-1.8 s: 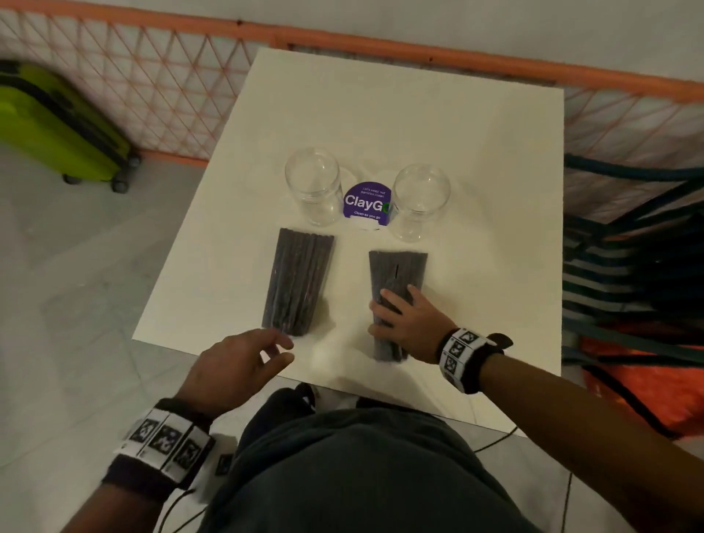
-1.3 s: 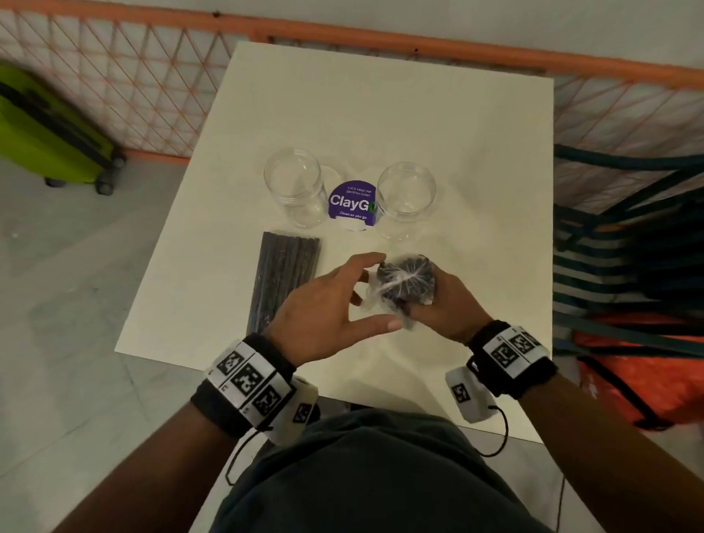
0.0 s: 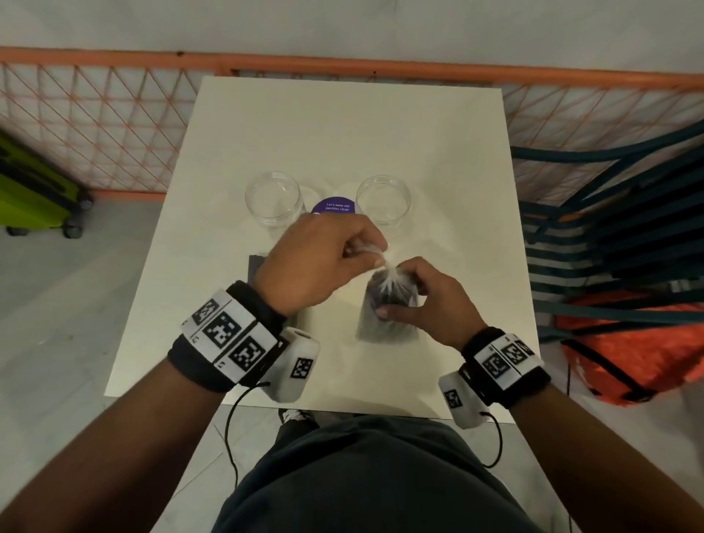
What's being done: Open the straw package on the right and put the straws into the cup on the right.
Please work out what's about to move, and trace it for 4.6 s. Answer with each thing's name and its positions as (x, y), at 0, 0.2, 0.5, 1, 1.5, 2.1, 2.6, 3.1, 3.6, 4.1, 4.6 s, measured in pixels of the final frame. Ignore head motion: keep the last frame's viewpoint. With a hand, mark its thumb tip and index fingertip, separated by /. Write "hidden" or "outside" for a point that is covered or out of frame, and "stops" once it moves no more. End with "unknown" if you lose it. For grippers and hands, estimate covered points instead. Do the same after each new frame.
bundle of thin black straws: (389, 302) (399, 299) (361, 303) (404, 291) (382, 287) (397, 305) (394, 297) (401, 291) (392, 279) (394, 296) (398, 298)
clear plastic straw bag: (389, 297) (396, 294) (366, 300) (404, 285) (382, 284) (400, 296) (403, 292) (404, 276) (384, 268) (402, 282) (398, 293)
left hand: (381, 255)/(383, 247) (380, 231)/(369, 233) (414, 262)/(413, 260) (399, 233)/(403, 227) (395, 245)/(400, 243) (381, 303)/(381, 283) (396, 305)/(398, 275) (409, 250)/(406, 218) (375, 217)/(346, 212) (395, 266)/(398, 240) (400, 318)/(394, 284)
right hand: (379, 313)/(396, 275) (389, 335)/(410, 284) (415, 320)/(436, 271) (393, 313)/(428, 229) (368, 316)/(391, 273) (381, 314)/(404, 275) (378, 315)/(383, 295) (388, 322)/(430, 263) (378, 293)/(409, 282) (383, 296)/(394, 271) (380, 328)/(393, 276)

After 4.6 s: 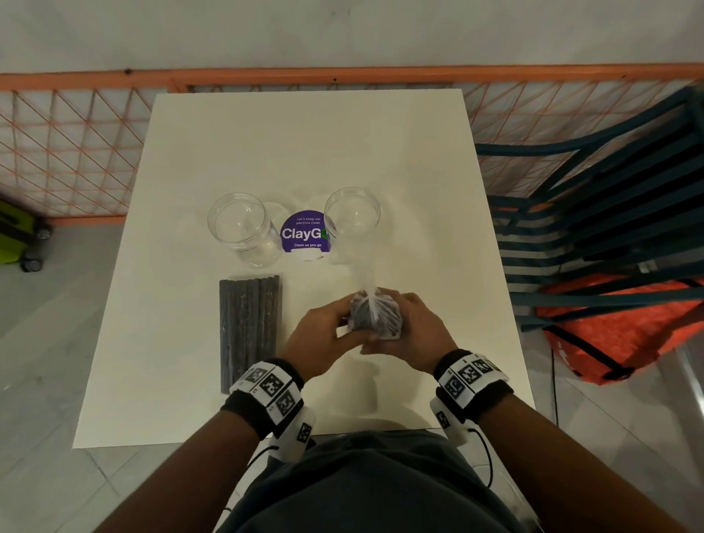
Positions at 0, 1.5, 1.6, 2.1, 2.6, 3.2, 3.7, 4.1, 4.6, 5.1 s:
bundle of thin black straws: (375, 315) (385, 313) (389, 309) (386, 309) (385, 317) (356, 285) (350, 286) (346, 293) (355, 300) (340, 267)
clear plastic straw bag: (375, 310) (378, 312) (383, 310) (389, 314) (369, 322) (355, 296) (347, 294) (340, 299) (336, 340) (311, 298)
left hand: (379, 336)/(370, 299) (397, 336)/(386, 302) (402, 343)/(383, 291) (393, 329)/(371, 272) (386, 334)/(375, 296) (373, 306)/(360, 286) (372, 308)/(371, 288) (352, 305)/(347, 281) (363, 311)/(366, 301) (313, 217)/(348, 249)
right hand: (360, 347)/(369, 291) (369, 329)/(376, 292) (368, 321)/(370, 292) (390, 334)/(385, 331) (379, 326)/(375, 305) (371, 321)/(370, 293) (370, 294)/(375, 300) (364, 289)/(337, 267) (346, 284)/(317, 273) (328, 252)/(320, 239)

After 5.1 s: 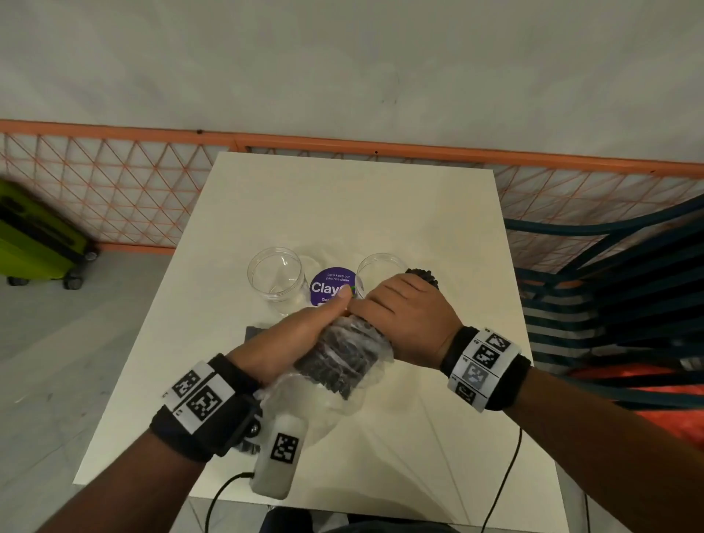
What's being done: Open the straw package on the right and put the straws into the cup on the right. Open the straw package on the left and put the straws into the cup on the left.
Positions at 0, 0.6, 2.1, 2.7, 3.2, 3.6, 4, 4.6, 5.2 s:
bundle of thin black straws: (368, 333) (448, 201) (393, 269) stops
bundle of thick black straws: (256, 335) (256, 335) (256, 335) (256, 335) (256, 335) (261, 384) (224, 390) (117, 410) (92, 366)
clear plastic straw bag: (339, 363) (463, 179) (481, 223) (478, 313) (482, 326) (428, 356) (361, 364) stops
clear plastic straw bag: (256, 335) (256, 335) (256, 335) (256, 335) (256, 335) (261, 384) (224, 390) (117, 399) (88, 372)
left hand: (353, 287)/(380, 319) (319, 359)/(326, 357) (327, 378)/(331, 377) (326, 381)/(329, 378) (321, 382)/(323, 378) (279, 381)/(259, 367) (284, 401)/(229, 369) (235, 351)/(242, 352) (231, 395)/(238, 363)
right hand: (360, 319)/(353, 304) (407, 212)/(425, 202) (513, 218)/(496, 214) (460, 312)/(449, 311) (443, 366)/(452, 382) (386, 397)/(423, 415) (429, 386)/(459, 418) (249, 425)/(269, 355) (270, 362)/(295, 334)

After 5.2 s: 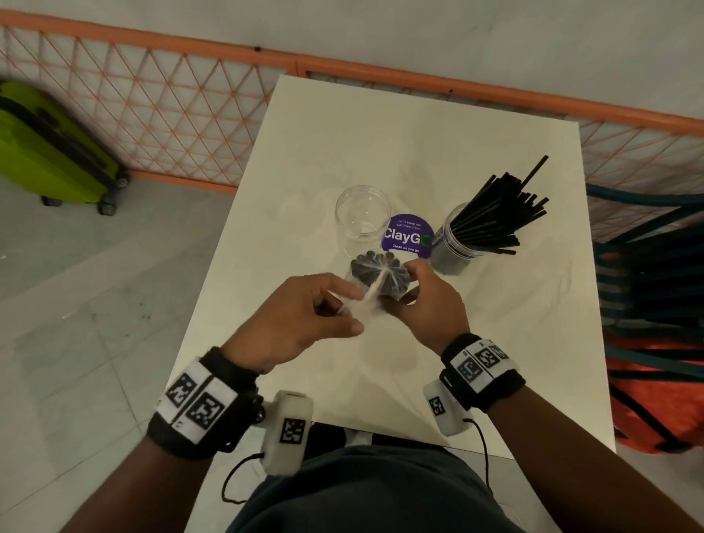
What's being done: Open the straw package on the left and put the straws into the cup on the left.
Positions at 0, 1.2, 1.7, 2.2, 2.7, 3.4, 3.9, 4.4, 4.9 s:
bundle of thick black straws: (380, 277) (397, 287) (364, 286) (394, 290) (362, 299) (363, 272) (366, 285) (357, 290) (364, 288)
clear plastic straw bag: (376, 282) (397, 275) (366, 274) (391, 270) (367, 273) (360, 249) (364, 254) (358, 253) (364, 282)
left hand: (359, 327)/(363, 297) (393, 236)/(420, 224) (387, 214)/(407, 209) (392, 204)/(423, 201) (392, 175)/(402, 188) (363, 172)/(385, 186) (365, 173)/(384, 193) (328, 196)/(334, 171) (371, 312)/(357, 296)
right hand: (375, 300)/(397, 276) (391, 301)/(416, 244) (401, 296)/(408, 257) (369, 317)/(410, 236) (393, 282)/(403, 246) (398, 284)/(403, 241) (359, 304)/(381, 256) (352, 306)/(363, 272) (355, 319)/(368, 293)

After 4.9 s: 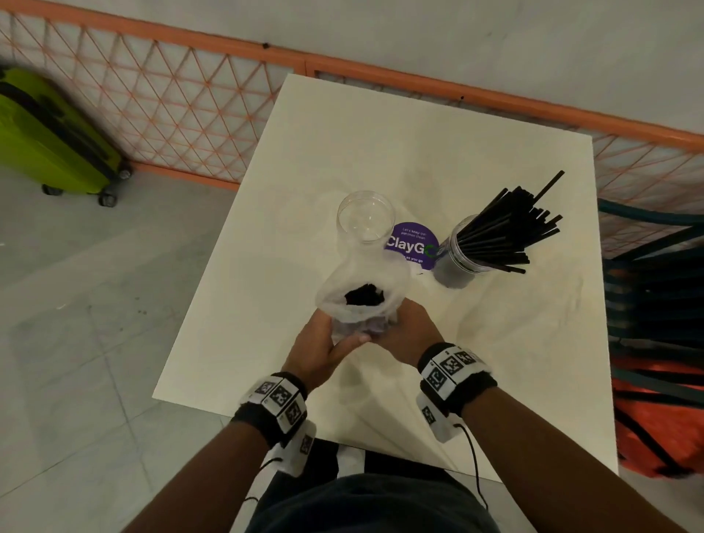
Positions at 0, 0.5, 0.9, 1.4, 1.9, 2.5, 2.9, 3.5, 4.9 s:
bundle of thick black straws: (364, 301) (361, 308) (364, 311) (369, 307) (370, 303) (335, 280) (346, 311) (415, 120) (376, 206)
clear plastic straw bag: (364, 295) (361, 311) (363, 322) (363, 321) (364, 312) (332, 290) (320, 351) (431, 68) (541, 75)
left hand: (370, 328)/(357, 308) (362, 326)/(351, 303) (362, 328)/(356, 296) (367, 331)/(361, 298) (363, 359)/(353, 306) (351, 329)/(358, 288) (352, 344)/(357, 320) (360, 87)/(397, 116) (328, 173)/(333, 174)
right hand: (353, 333)/(368, 304) (352, 344)/(363, 287) (356, 336)/(366, 297) (362, 337)/(371, 297) (358, 327)/(360, 306) (362, 291)/(379, 225) (337, 314)/(299, 284) (379, 119)/(419, 90) (507, 84)/(513, 70)

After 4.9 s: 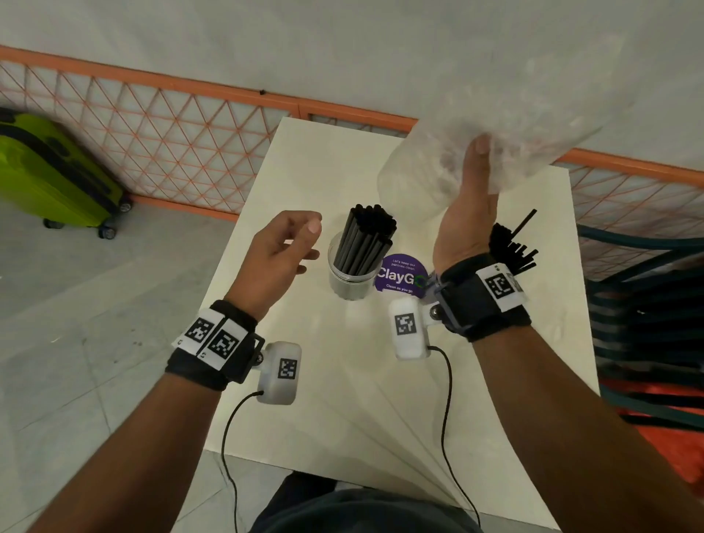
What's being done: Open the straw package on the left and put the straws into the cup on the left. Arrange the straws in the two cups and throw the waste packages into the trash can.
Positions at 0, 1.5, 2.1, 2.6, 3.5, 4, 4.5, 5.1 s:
bundle of thin black straws: (509, 251) (509, 251) (509, 251) (509, 251) (495, 261) (501, 254) (503, 265) (507, 267)
bundle of thick black straws: (362, 247) (362, 247) (367, 238) (371, 233) (376, 243) stops
left hand: (316, 220)/(321, 219) (385, 286)/(336, 246) (382, 248)/(373, 218) (384, 246)/(366, 205) (503, 312)/(463, 231) (491, 271)/(484, 246) (491, 280)/(485, 253) (494, 281)/(485, 251)
right hand: (471, 145)/(477, 131) (389, 244)/(398, 216) (358, 240)/(381, 207) (363, 234)/(387, 201) (521, 252)/(529, 239) (470, 259)/(499, 228) (482, 261)/(517, 236) (484, 263)/(518, 242)

